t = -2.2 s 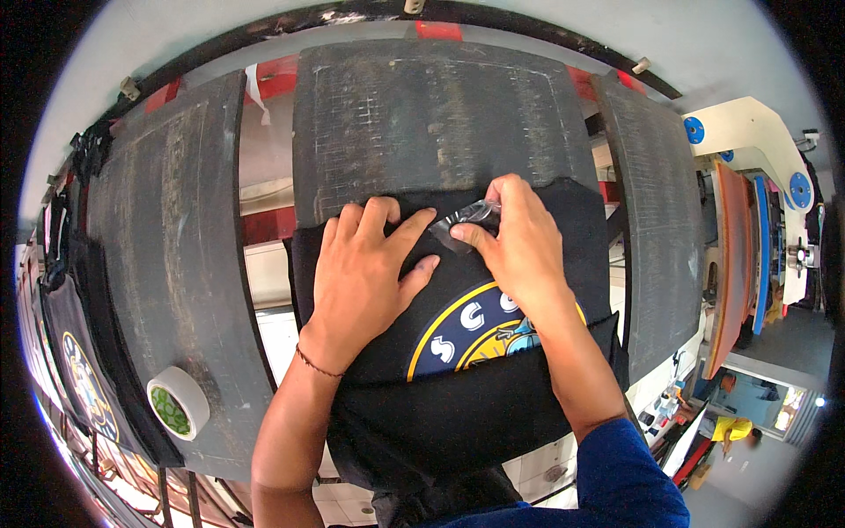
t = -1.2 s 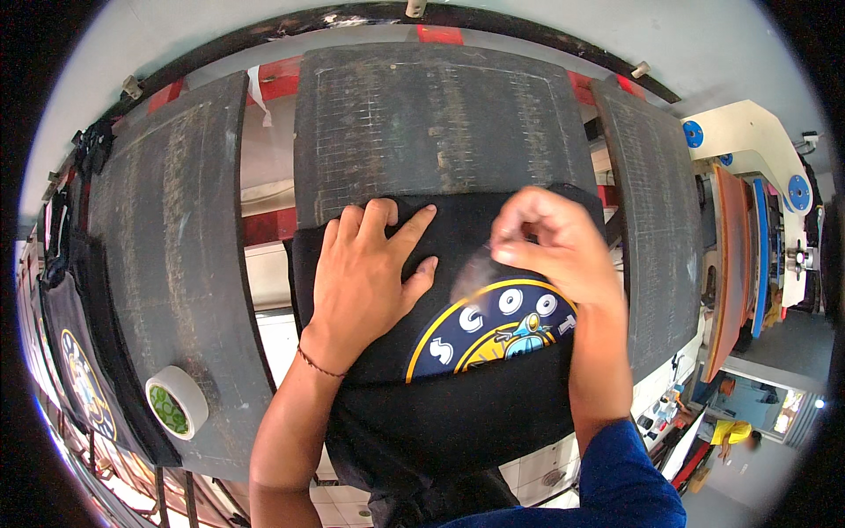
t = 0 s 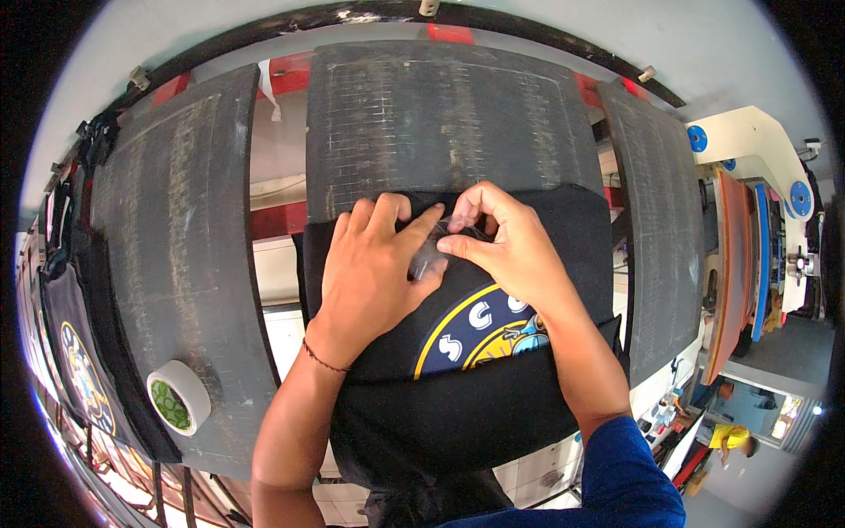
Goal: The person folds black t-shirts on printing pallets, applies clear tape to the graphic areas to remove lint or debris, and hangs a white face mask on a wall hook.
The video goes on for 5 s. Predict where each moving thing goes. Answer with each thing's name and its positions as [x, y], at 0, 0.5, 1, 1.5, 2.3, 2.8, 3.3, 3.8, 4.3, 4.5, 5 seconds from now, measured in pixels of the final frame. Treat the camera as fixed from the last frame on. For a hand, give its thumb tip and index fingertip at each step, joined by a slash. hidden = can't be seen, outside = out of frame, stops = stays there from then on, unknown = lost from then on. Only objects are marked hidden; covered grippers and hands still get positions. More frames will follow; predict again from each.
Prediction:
strip of clear tape: [430, 251] [445, 224] [439, 250] [457, 256] [452, 282] [445, 233] [468, 296] [582, 269] [566, 266] [575, 313] [570, 270]
left hand: [432, 265]/[437, 212] [434, 265]/[436, 211] [445, 266]/[440, 208] [446, 269]/[441, 209] [443, 266]/[440, 206] [445, 268]/[439, 210] [440, 266]/[438, 205] [563, 248]/[580, 234] stops
right hand: [438, 248]/[459, 224] [436, 236]/[457, 205] [463, 267]/[467, 258] [455, 245]/[481, 225] [459, 319]/[477, 307] [437, 232]/[467, 202] [463, 323]/[499, 307] [565, 272]/[588, 259] [561, 277]/[584, 265] [570, 334]/[593, 324] [569, 261]/[590, 252]

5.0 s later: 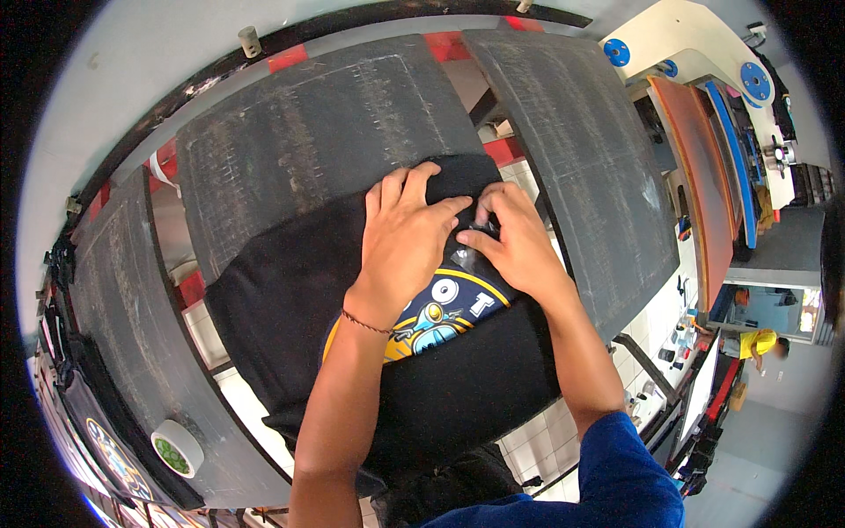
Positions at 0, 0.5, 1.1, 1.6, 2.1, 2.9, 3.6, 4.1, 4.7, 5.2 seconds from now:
strip of clear tape: [467, 246] [514, 261] [501, 245] [459, 236] [459, 230] [470, 308] [475, 225] [461, 271] [469, 230] [463, 243]
left hand: [450, 221]/[465, 199] [489, 220]/[498, 209] [480, 245]/[474, 246] [436, 230]/[418, 235] [450, 213]/[450, 193] [461, 205]/[456, 171] [462, 203]/[457, 172] [461, 201]/[459, 190] [460, 202]/[457, 173] [461, 202]/[456, 176]
right hand: [464, 237]/[487, 219] [512, 250]/[524, 222] [511, 246]/[528, 206] [463, 246]/[478, 243] [459, 243]/[479, 233] [495, 317]/[505, 308] [455, 247]/[477, 227] [477, 295]/[486, 288] [455, 244]/[484, 229] [454, 248]/[481, 240]

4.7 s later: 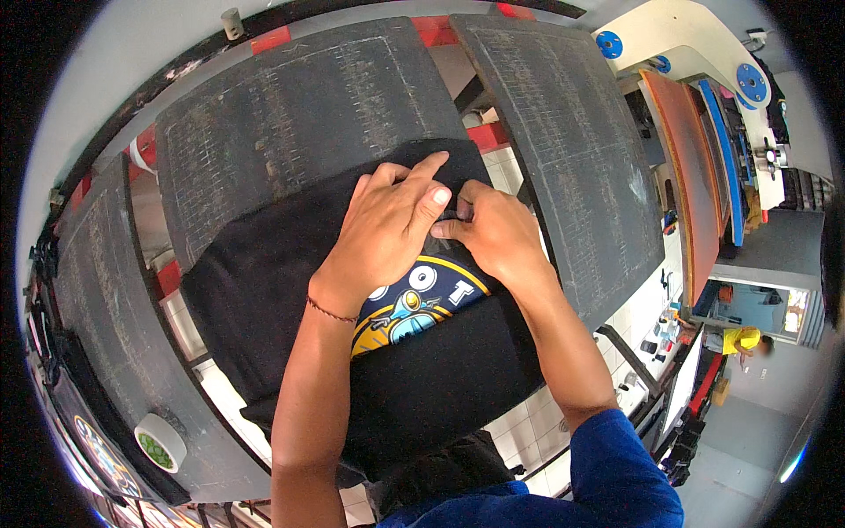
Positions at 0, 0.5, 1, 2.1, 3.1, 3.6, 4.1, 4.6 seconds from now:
strip of clear tape: [449, 218] [443, 230] [465, 308] [449, 226] [454, 243] [454, 229] [429, 211] hidden
left hand: [439, 188]/[438, 159] [440, 188]/[437, 162] [439, 199]/[441, 156] [424, 214]/[447, 158] [423, 212]/[449, 159] [419, 213]/[445, 159] [395, 209]/[425, 155] [395, 205]/[426, 152]
right hand: [434, 232]/[465, 217] [434, 236]/[461, 228] [469, 303]/[493, 292] [445, 233]/[473, 211] [456, 246]/[482, 230] [444, 237]/[474, 210] [426, 233]/[447, 198] [422, 226]/[442, 192]

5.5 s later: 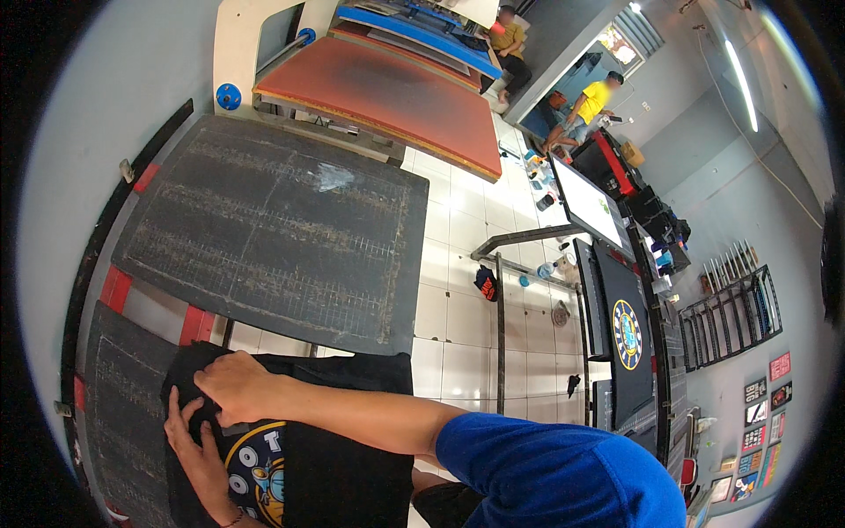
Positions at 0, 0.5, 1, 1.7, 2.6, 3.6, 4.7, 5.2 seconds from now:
strip of clear tape: hidden hidden hidden [367, 444] hidden [538, 81] [554, 81] [571, 97]
left hand: [203, 428]/[174, 388] [202, 428]/[175, 388] [202, 427]/[175, 388] [197, 413]/[182, 394] [519, 131]/[514, 130] [535, 80]/[533, 79] [552, 79]/[550, 79] [567, 81]/[566, 81]
right hand: [228, 418]/[214, 386] [230, 420]/[213, 387] [226, 416]/[212, 384] [393, 432]/[387, 420] [547, 136]/[543, 137] [543, 84]/[541, 86] [558, 82]/[558, 83] [574, 99]/[574, 100]

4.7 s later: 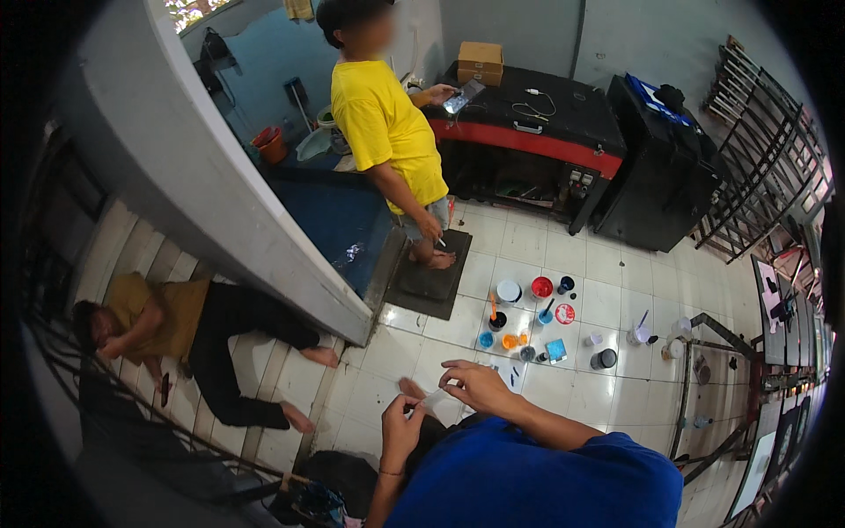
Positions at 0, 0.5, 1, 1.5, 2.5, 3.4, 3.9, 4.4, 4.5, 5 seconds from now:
strip of clear tape: [433, 397] [427, 259] [416, 221] hidden hidden hidden hidden hidden hidden hidden
left hand: [422, 403]/[418, 404] [342, 244]/[338, 245] [201, 180]/[195, 189] [206, 169]/[199, 180] [203, 170]/[194, 185] [200, 169]/[190, 190] [200, 170]/[191, 191] [202, 166]/[194, 188] [202, 166]/[194, 188] [185, 200]/[167, 207]
right hand: [446, 386]/[443, 379] [441, 255]/[443, 254] [423, 218]/[423, 221] stops

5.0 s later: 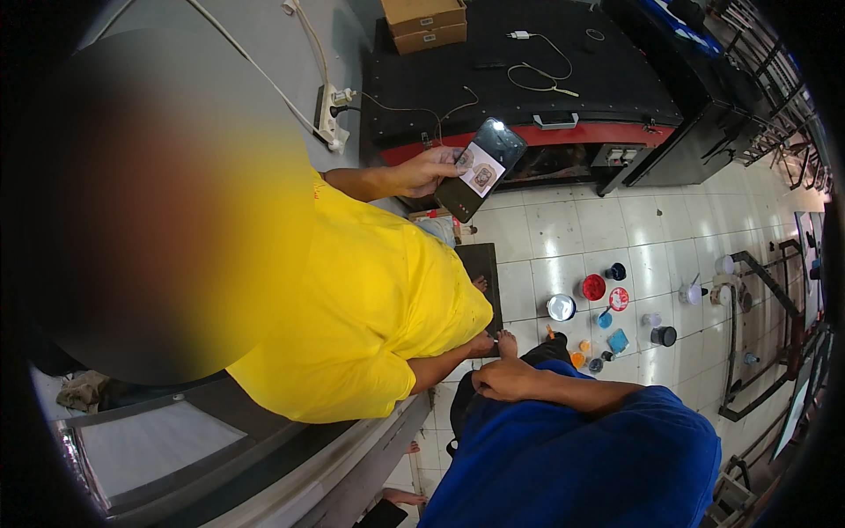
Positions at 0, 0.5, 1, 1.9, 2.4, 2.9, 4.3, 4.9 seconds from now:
left hand: outside outside outside outside outside [592, 526]/[590, 524] unknown

